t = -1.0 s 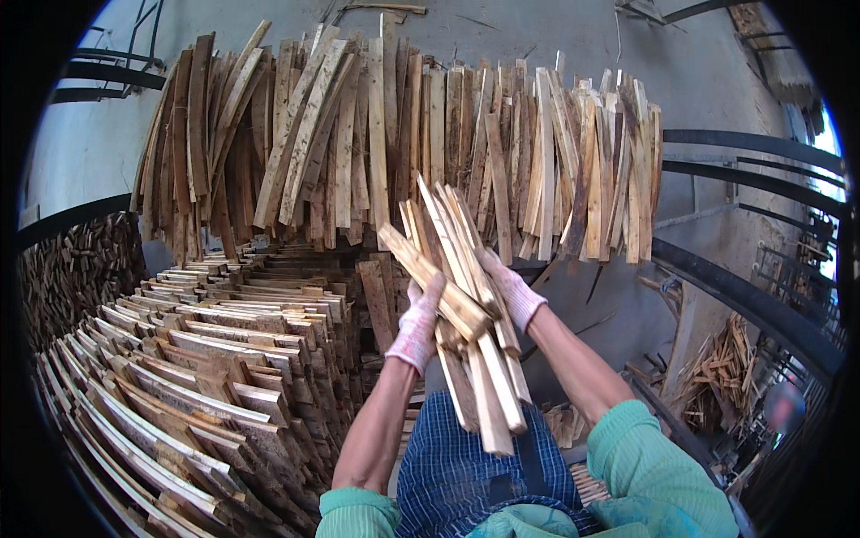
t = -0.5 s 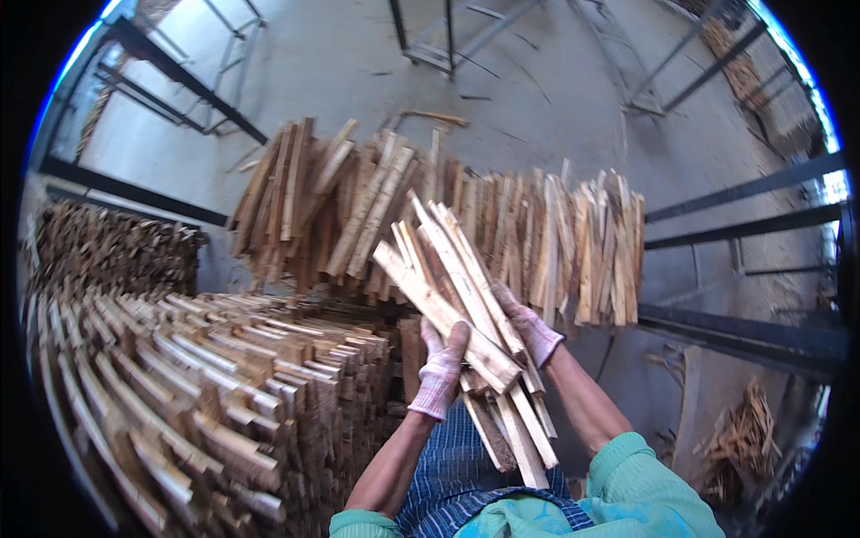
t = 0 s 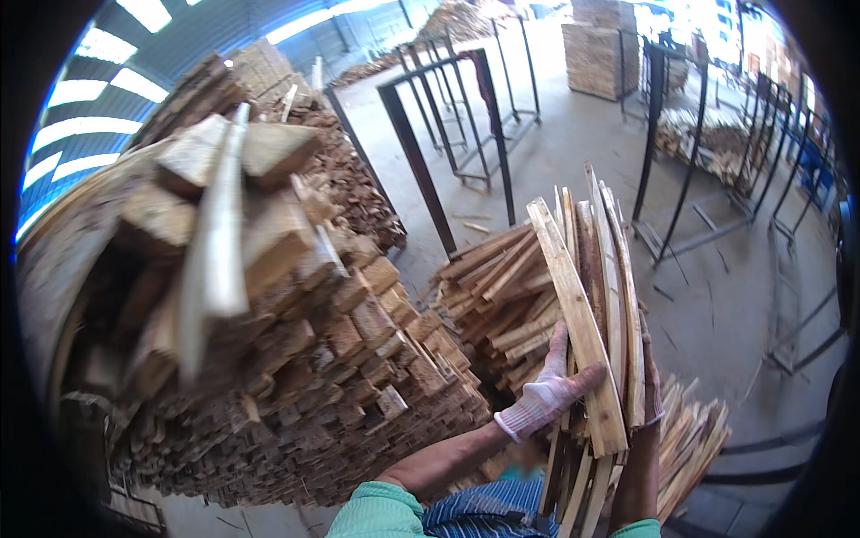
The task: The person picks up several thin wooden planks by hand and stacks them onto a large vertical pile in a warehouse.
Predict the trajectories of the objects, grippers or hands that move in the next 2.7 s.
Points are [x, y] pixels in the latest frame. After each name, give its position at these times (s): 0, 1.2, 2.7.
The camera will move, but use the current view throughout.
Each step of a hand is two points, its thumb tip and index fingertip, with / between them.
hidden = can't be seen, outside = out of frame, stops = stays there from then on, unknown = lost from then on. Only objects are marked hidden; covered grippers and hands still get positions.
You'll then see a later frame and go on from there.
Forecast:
bundle of thin wooden planks: [591, 343] outside [56, 236]
right hand: [648, 340]/[630, 324] [277, 9]/outside [180, 111]/[183, 111]

